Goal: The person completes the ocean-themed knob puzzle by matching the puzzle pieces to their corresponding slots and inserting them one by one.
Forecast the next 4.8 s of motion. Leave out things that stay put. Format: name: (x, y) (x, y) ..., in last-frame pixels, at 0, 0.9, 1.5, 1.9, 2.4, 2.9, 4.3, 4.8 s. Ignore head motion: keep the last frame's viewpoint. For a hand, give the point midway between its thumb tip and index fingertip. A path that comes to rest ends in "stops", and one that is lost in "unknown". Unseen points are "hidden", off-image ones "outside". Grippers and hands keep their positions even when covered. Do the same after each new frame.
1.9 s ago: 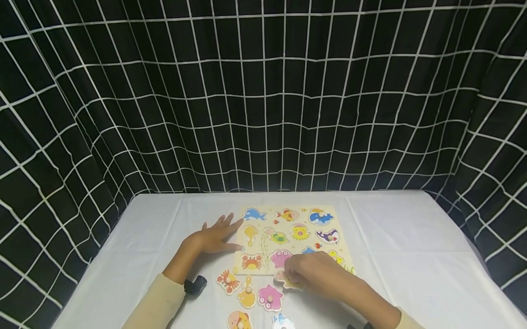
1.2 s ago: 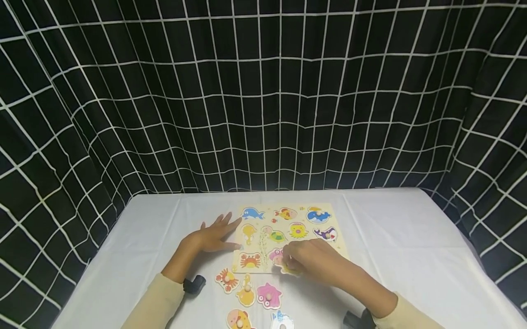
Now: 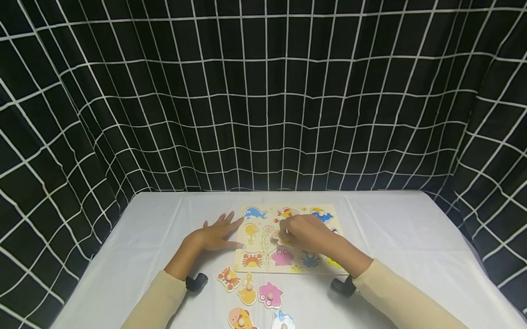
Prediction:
right hand: (294, 231) (287, 225) (286, 227) (287, 227) (295, 230) (302, 259) (310, 327) (313, 321)

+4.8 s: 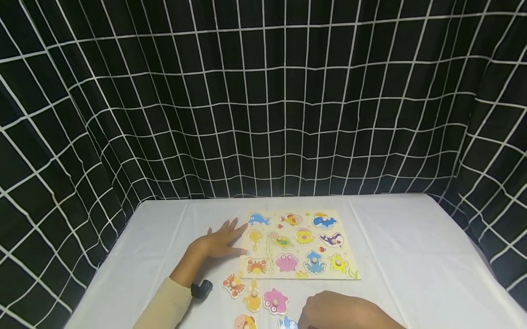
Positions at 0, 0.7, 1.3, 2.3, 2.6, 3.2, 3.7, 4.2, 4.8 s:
yellow pufferfish puzzle piece: hidden (316, 313) (312, 310) (307, 269) (309, 250) (305, 238) stops
right hand: (317, 327) (325, 297) (320, 293) (318, 258) (316, 242) (311, 229) stops

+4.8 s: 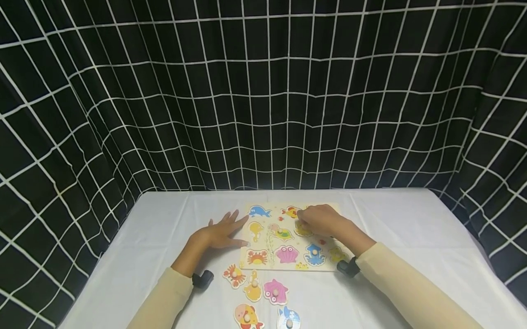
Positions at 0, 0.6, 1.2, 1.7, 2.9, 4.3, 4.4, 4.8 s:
pink shell puzzle piece: (276, 292) (276, 292) (276, 292) (276, 292) (277, 292) (283, 273) (284, 269) (287, 260)
right hand: (310, 220) (310, 220) (302, 230) (288, 267) (287, 282) (296, 259) (297, 256) (299, 251)

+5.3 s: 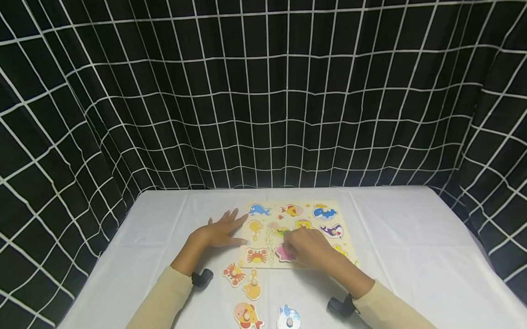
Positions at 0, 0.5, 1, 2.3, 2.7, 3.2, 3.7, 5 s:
blue whale puzzle piece: (289, 319) (289, 319) (289, 319) (289, 319) (288, 320) (286, 313) (289, 300) (292, 266)
right hand: (301, 244) (297, 242) (295, 241) (302, 306) (302, 309) (298, 296) (301, 285) (305, 260)

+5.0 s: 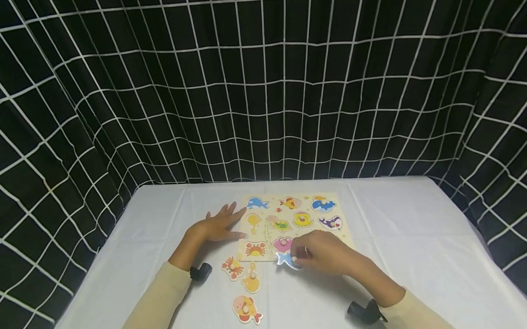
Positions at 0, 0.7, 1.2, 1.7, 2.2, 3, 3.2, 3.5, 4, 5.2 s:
blue whale puzzle piece: (291, 260) (288, 232) (283, 220) (273, 208) (261, 204) (260, 204) (260, 204) (257, 203) stops
right hand: (304, 253) (302, 226) (296, 212) (286, 201) (276, 199) (272, 196) (273, 196) (269, 194) (266, 194) (265, 199)

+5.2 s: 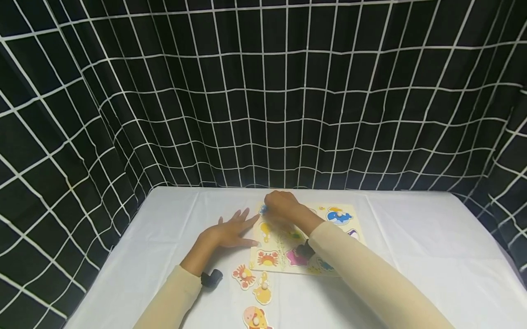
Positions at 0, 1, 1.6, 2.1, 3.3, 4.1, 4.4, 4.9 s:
orange seahorse puzzle piece: (263, 291) (263, 291) (263, 291) (263, 291) (264, 289) (268, 288) (271, 287) (274, 274)
right hand: (278, 207) (282, 226) (286, 246) (283, 258) (285, 276) (289, 279) (287, 278) (287, 264)

